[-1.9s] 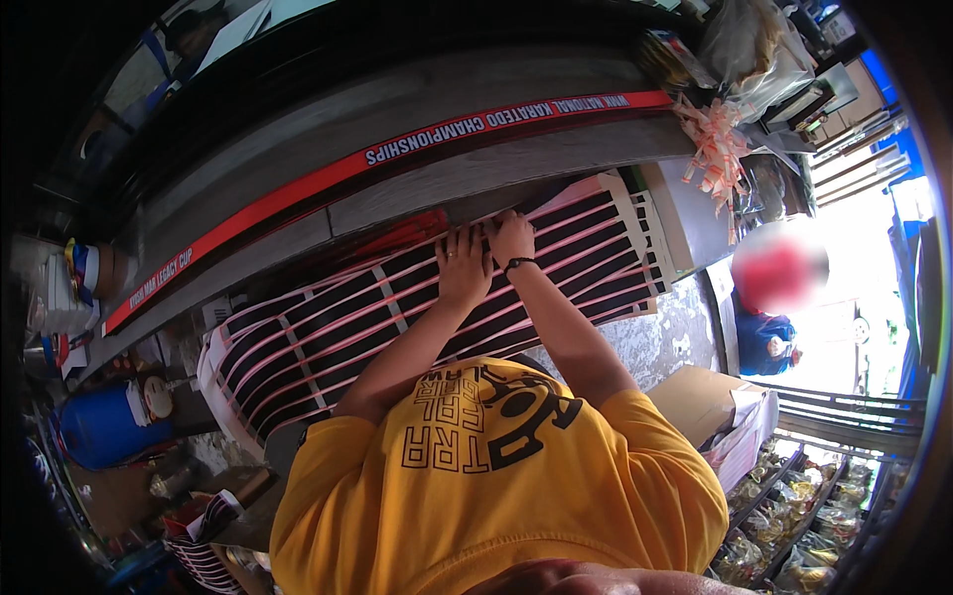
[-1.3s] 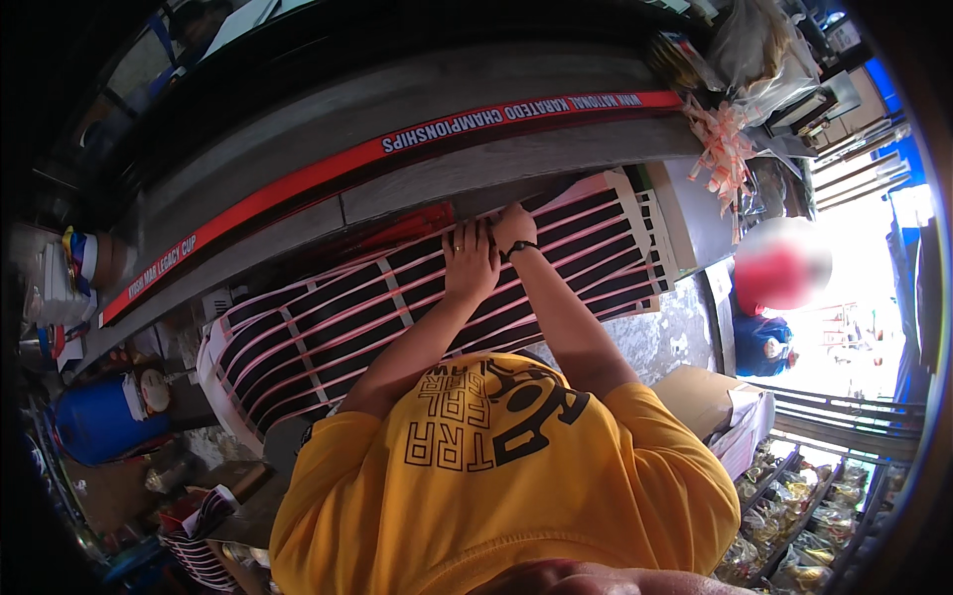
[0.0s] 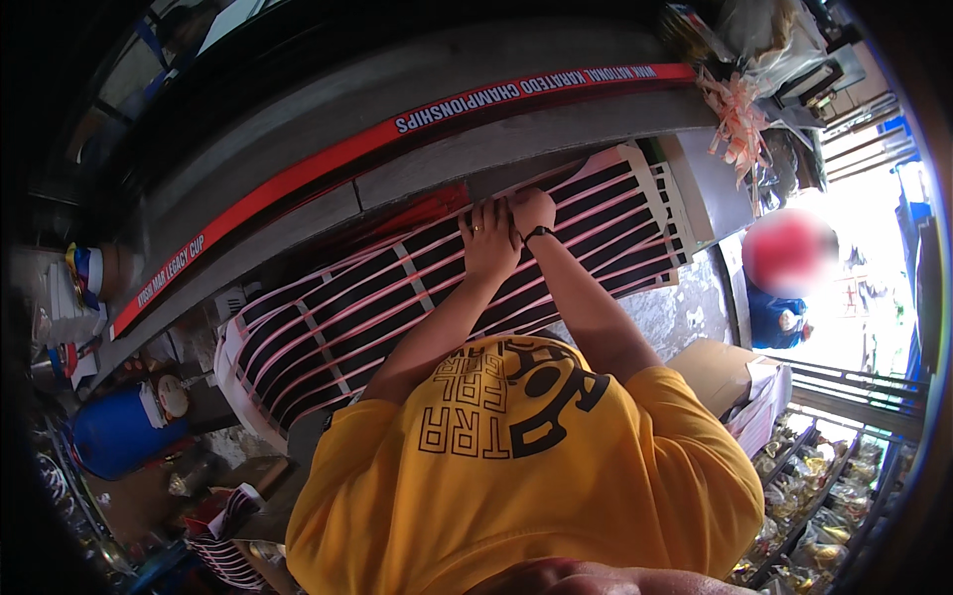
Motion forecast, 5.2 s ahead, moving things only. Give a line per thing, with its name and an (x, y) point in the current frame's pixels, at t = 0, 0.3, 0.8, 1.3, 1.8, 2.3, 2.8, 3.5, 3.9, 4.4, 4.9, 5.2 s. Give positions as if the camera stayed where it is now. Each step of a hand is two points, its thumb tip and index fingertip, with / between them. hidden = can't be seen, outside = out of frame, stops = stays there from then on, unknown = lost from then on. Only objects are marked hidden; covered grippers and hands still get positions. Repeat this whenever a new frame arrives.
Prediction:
black and red lanyard strap: hidden (455, 223) (455, 223) (468, 214) (497, 198) (503, 198) (508, 196) (507, 201) (498, 200) (483, 219) stops
left hand: (514, 229)/(502, 200) (513, 229)/(501, 200) (515, 231)/(501, 200) (514, 226)/(503, 196) (517, 195)/(507, 193) (507, 194)/(494, 188) (510, 192)/(494, 186) (501, 196)/(492, 181) (497, 177)/(485, 164) (514, 238)/(506, 207) stops
right hand: (511, 194)/(519, 196) (516, 202)/(525, 199) (514, 200)/(520, 201) (520, 206)/(519, 203) (522, 209)/(521, 205) (519, 209)/(518, 205) (519, 209)/(518, 205) (516, 207)/(523, 201) (515, 203)/(517, 194) (516, 203)/(517, 197) (535, 220)/(539, 217) (558, 230)/(561, 228)

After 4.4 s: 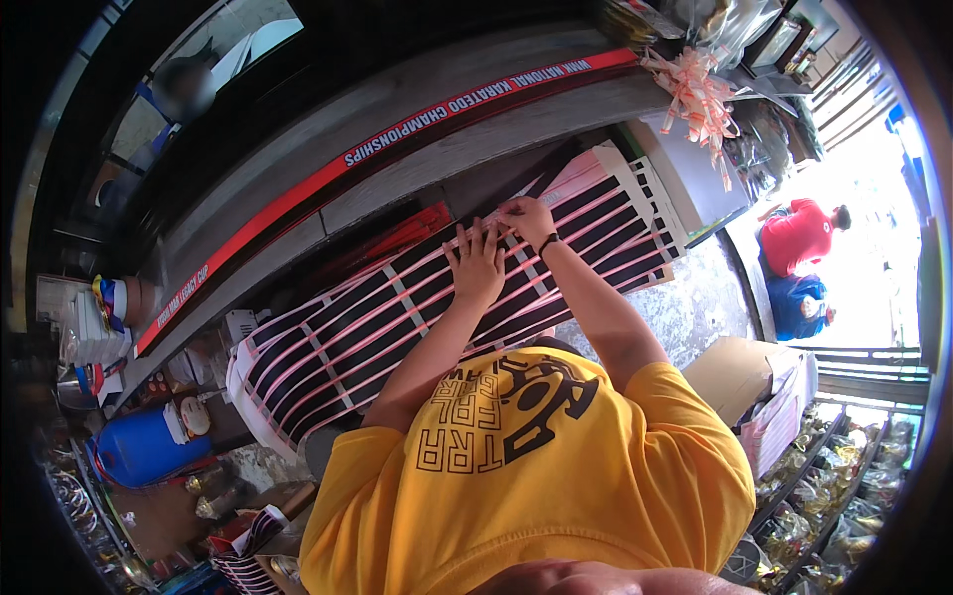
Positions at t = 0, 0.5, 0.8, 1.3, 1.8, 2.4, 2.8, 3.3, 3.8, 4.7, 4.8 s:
beige masking tape strip: (523, 260) (526, 265) (530, 267) (538, 267) (533, 252) (562, 275) (559, 262) (558, 273) (590, 297) (588, 286) (591, 288)
left hand: (501, 252)/(489, 222) (502, 251)/(491, 223) (500, 250)/(491, 222) (497, 249)/(492, 220) (519, 285)/(515, 255) (520, 291)/(513, 260) (524, 297)/(519, 262) (529, 305)/(523, 271) (528, 306)/(524, 271) (530, 314)/(536, 283) (530, 314)/(536, 282)
right hand: (499, 218)/(501, 212) (519, 232)/(522, 228) (541, 238)/(544, 237) (579, 247)/(581, 246) (555, 253)/(556, 248) (615, 269)/(618, 268) (597, 269)/(597, 264) (607, 275)/(610, 274) (646, 299)/(647, 298) (645, 286)/(649, 286) (653, 289)/(657, 288)

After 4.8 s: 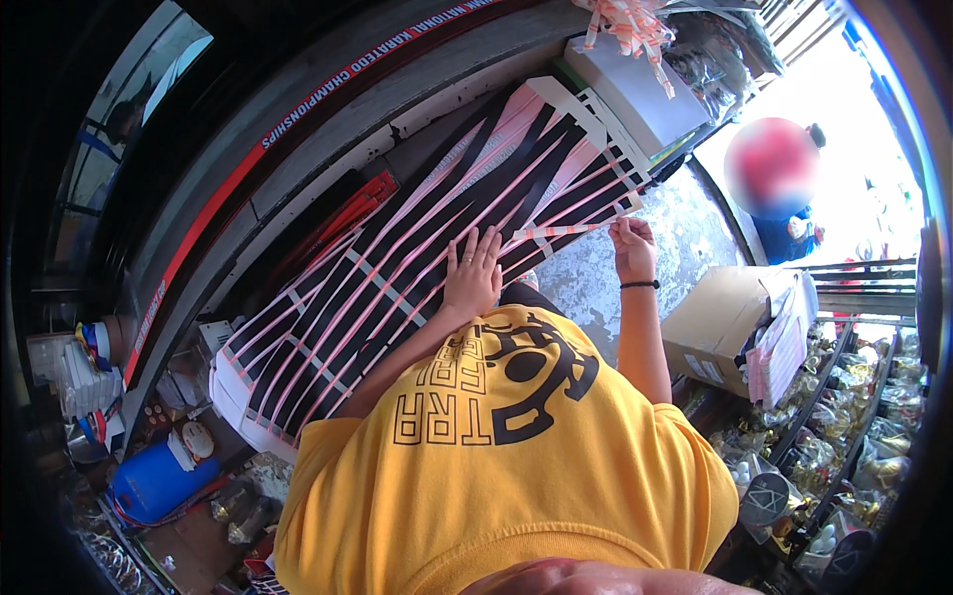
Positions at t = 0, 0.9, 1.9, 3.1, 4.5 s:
beige masking tape strip: (557, 231) (578, 228) (742, 166) outside hidden
right hand: (622, 221)/(626, 219) (630, 219)/(634, 219) (740, 182)/(740, 180) outside (381, 249)/(372, 237)

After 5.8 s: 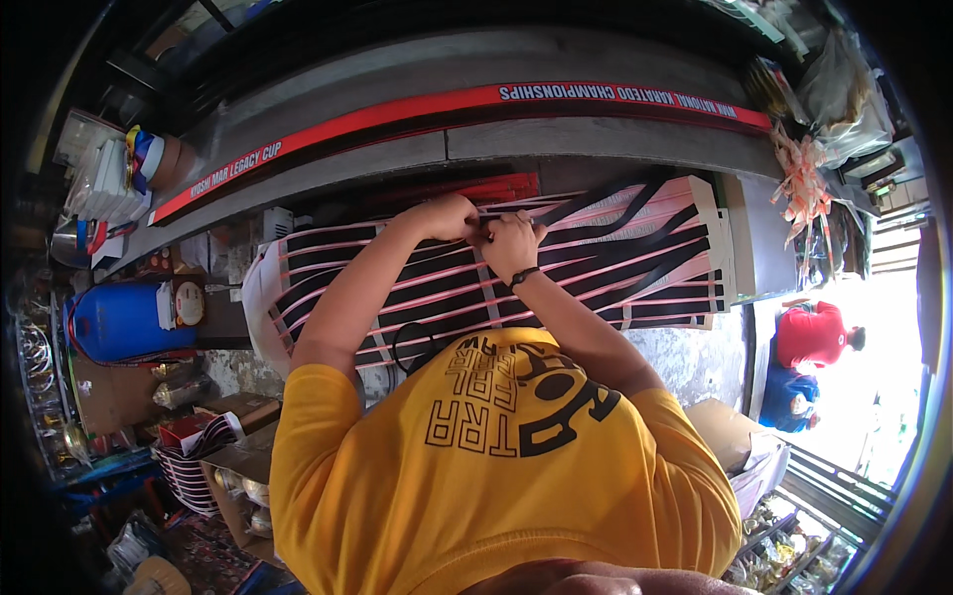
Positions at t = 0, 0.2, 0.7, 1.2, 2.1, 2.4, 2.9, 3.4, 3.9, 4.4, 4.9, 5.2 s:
black and red lanyard strap: (484, 219) (484, 220) (466, 199) (475, 207) (475, 207) (475, 207) (475, 207) hidden hidden hidden hidden hidden
black and red lanyard strap: hidden hidden hidden (467, 228) (471, 231) (473, 233) (475, 229) (472, 222) (467, 218) (417, 234) stops
left hand: (477, 239)/(469, 234) (475, 237)/(471, 235) (462, 204)/(466, 195) (460, 239)/(457, 219) (462, 237)/(464, 224) (461, 236)/(465, 222) (460, 235)/(467, 225) (452, 223)/(462, 211) (451, 217)/(457, 201) (465, 262)/(465, 232) (477, 270)/(471, 239) (477, 269)/(472, 238)

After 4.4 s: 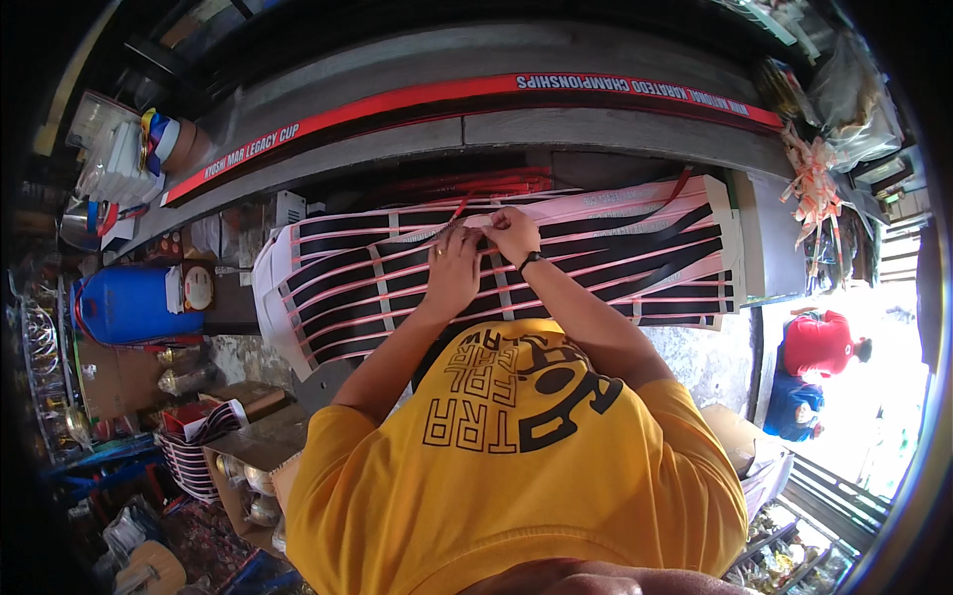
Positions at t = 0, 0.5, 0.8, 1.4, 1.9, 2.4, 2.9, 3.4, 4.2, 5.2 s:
beige masking tape strip: (500, 277) (501, 276) (500, 279) (502, 276) (512, 284) (516, 253) (515, 253) (523, 270) (549, 309) (704, 339)
left hand: (477, 259)/(478, 229) (489, 268)/(483, 236) (488, 266)/(484, 235) (486, 265)/(484, 234) (488, 262)/(484, 232) (495, 250)/(493, 219) (500, 280)/(499, 250) unknown
right hand: (485, 231)/(496, 221) (486, 228)/(494, 220) (494, 237)/(499, 235) (517, 278)/(523, 270) (551, 297)/(551, 295) (553, 255)/(553, 250) (554, 263)/(552, 261) (565, 291)/(564, 287) (606, 330)/(602, 326) (732, 346)/(734, 340)

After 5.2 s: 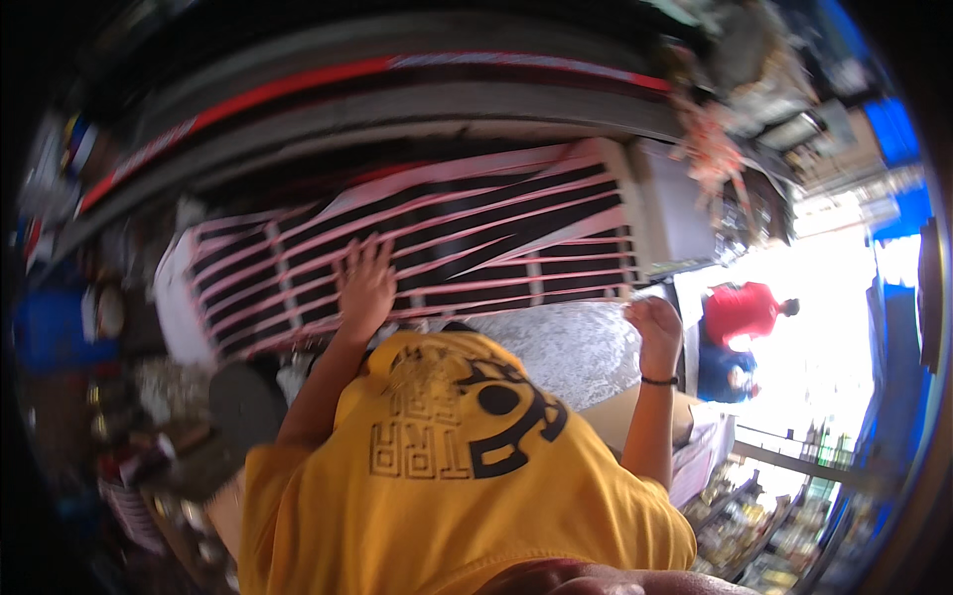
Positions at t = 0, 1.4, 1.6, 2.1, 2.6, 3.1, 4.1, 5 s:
left hand: (389, 272)/(389, 241) (380, 271)/(371, 240) (388, 267)/(378, 234) (277, 257)/(265, 232) (306, 268)/(292, 241) (299, 263)/(286, 235) (302, 236)/(301, 234) (301, 230)/(302, 230)
right hand: (641, 307)/(642, 302) (708, 108)/(719, 73) (731, 95)/(735, 73) (322, 236)/(319, 227) (313, 239)/(312, 224) (306, 240)/(314, 233) (305, 242)/(308, 238) (295, 246)/(297, 245)

